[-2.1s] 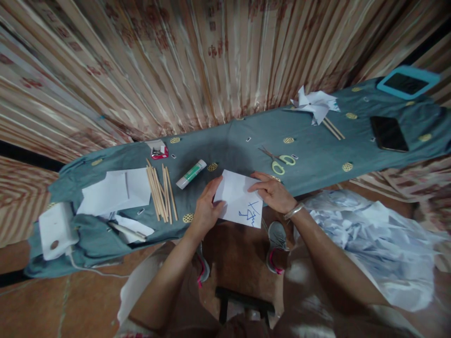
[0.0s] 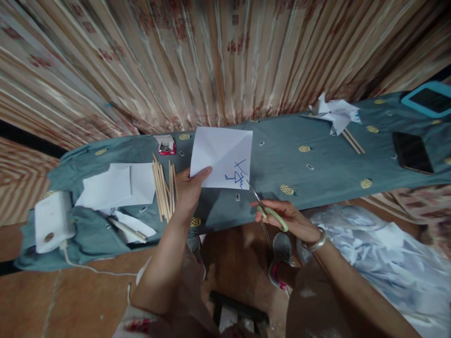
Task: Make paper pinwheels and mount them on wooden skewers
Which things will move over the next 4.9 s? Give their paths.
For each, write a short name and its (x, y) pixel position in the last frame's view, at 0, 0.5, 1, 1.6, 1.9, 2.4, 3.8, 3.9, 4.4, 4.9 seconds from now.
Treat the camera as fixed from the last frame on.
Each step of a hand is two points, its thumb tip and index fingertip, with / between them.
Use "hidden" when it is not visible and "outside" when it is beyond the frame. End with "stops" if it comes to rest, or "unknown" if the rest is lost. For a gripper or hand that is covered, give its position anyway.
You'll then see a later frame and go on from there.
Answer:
white paper square with blue writing: (221, 158) (228, 160) (228, 161) (231, 164) (230, 164) (235, 166) (242, 171) (242, 171) (242, 171) (231, 165)
scissors with pale green handles: (265, 207) (266, 208) (265, 208) (262, 208) (262, 208) (262, 207) (263, 207) (263, 207) (263, 208) (302, 192)
left hand: (211, 169)/(207, 166) (217, 171)/(213, 170) (217, 171)/(213, 169) (219, 174)/(214, 172) (219, 173)/(215, 172) (224, 177)/(220, 174) (230, 180)/(225, 176) (230, 181)/(225, 176) (230, 181)/(225, 177) (220, 176)/(216, 173)
right hand: (265, 219)/(254, 215) (265, 219)/(250, 207) (261, 221)/(251, 209) (259, 223)/(249, 212) (259, 223)/(249, 212) (259, 223)/(250, 212) (259, 222)/(258, 221) (259, 222)/(258, 221) (257, 222)/(253, 218) (294, 204)/(285, 193)

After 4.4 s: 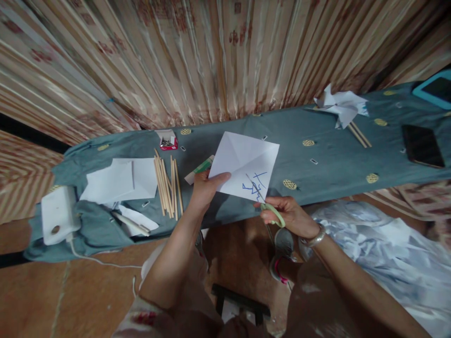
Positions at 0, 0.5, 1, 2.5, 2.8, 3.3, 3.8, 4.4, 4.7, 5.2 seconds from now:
white paper square with blue writing: (244, 165) (233, 159) (262, 194) (225, 154) (226, 154) (229, 155) (230, 154) (229, 154) (231, 157) (232, 158)
scissors with pale green handles: (265, 202) (304, 185) (291, 175) (267, 192) (255, 212) (256, 208) (255, 207) stops
left hand: (231, 174)/(226, 171) (222, 170)/(218, 168) (248, 193)/(243, 192) (235, 168)/(228, 163) (233, 167)/(227, 160) (237, 168)/(226, 155) (238, 169)/(228, 157) (237, 169)/(230, 163) (239, 171)/(233, 167) (239, 172)/(233, 168)
right hand: (259, 216)/(255, 212) (296, 198)/(287, 187) (281, 186)/(283, 169) (258, 196)/(254, 195) (246, 223)/(245, 219) (248, 218)/(246, 218) (247, 215)/(245, 217) (245, 218)/(246, 216) (246, 216)/(246, 214) (245, 215)/(245, 213)

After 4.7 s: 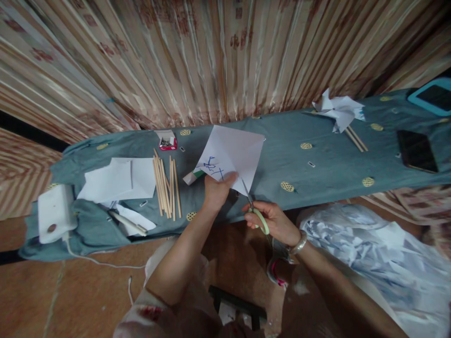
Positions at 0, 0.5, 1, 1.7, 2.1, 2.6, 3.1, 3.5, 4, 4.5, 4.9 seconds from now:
white paper square with blue writing: (230, 159) (231, 159) (236, 161) (240, 165) (241, 164) (242, 166) (243, 166) (245, 166) (244, 168) (240, 166) (233, 160)
scissors with pale green handles: (252, 207) (253, 205) (255, 205) (256, 205) (256, 204) (257, 203) (257, 203) (257, 203) (257, 202) (255, 204) (289, 194)
left hand: (237, 173)/(232, 169) (238, 173)/(232, 169) (240, 176)/(233, 169) (244, 182)/(237, 173) (244, 181)/(237, 172) (246, 183)/(237, 172) (247, 184)/(238, 173) (248, 185)/(239, 174) (248, 185)/(239, 174) (244, 182)/(235, 171) (231, 175)/(228, 168)
right hand: (243, 217)/(244, 216) (242, 216)/(243, 214) (244, 217)/(246, 214) (246, 216)/(246, 213) (245, 215)/(246, 213) (245, 214)/(256, 214) (246, 214)/(255, 213) (246, 213)/(249, 209) (246, 214)/(251, 210) (245, 216)/(250, 214) (281, 199)/(276, 199)

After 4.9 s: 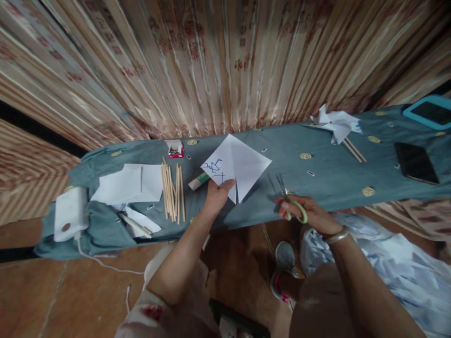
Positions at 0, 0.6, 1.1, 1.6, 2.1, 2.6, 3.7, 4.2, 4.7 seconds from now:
white paper square with blue writing: (235, 167) (262, 188) (271, 178) (281, 161) (241, 167) (212, 154) (219, 157) stops
scissors with pale green handles: (288, 200) (297, 175) (313, 170) (323, 167) (277, 171) (241, 202) stops
left hand: (233, 181)/(231, 175) (251, 196)/(249, 197) (252, 193)/(250, 196) (242, 180)/(246, 181) (234, 170)/(234, 167) (204, 163)/(205, 158) (210, 165)/(210, 157) (212, 166)/(214, 159) (213, 167)/(215, 160)
right hand: (281, 205)/(276, 206) (278, 180)/(281, 176) (291, 171)/(297, 168) (302, 163)/(304, 163) (259, 170)/(265, 170) (233, 206)/(230, 209) (228, 216)/(231, 215) stops

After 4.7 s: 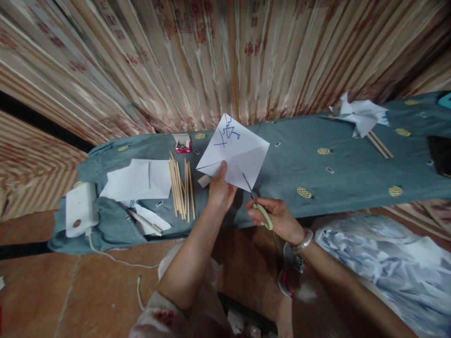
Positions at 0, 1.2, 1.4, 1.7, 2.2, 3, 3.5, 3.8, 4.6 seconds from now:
white paper square with blue writing: (233, 153) (241, 157) (242, 157) (242, 158) (242, 159) (242, 159) (244, 160) (244, 159) (249, 170)
scissors with pale green handles: (256, 203) (258, 200) (258, 200) (258, 199) (258, 199) (258, 200) (259, 200) (259, 199) (315, 181)
left hand: (225, 163)/(227, 155) (231, 166)/(234, 161) (233, 167)/(237, 162) (233, 167)/(237, 163) (234, 167)/(237, 164) (234, 167)/(237, 163) (237, 168)/(239, 164) (236, 168)/(238, 163) (240, 172)/(240, 166)
right hand: (245, 217)/(247, 212) (247, 211)/(249, 209) (247, 211)/(250, 209) (246, 210)/(248, 209) (246, 210)/(249, 208) (246, 212)/(249, 209) (247, 210)/(250, 209) (247, 210)/(249, 209) (299, 186)/(297, 180)

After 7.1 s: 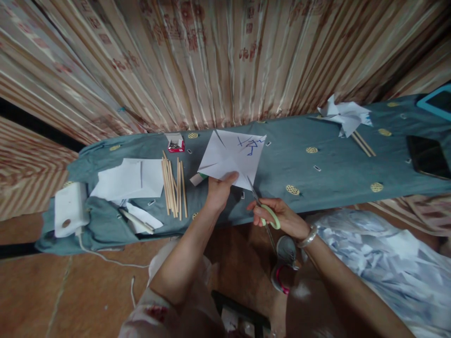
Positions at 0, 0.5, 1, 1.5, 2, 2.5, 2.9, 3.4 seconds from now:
white paper square with blue writing: (232, 158) (233, 158) (231, 158) (233, 159) (235, 160) (239, 162) (240, 164) (241, 167)

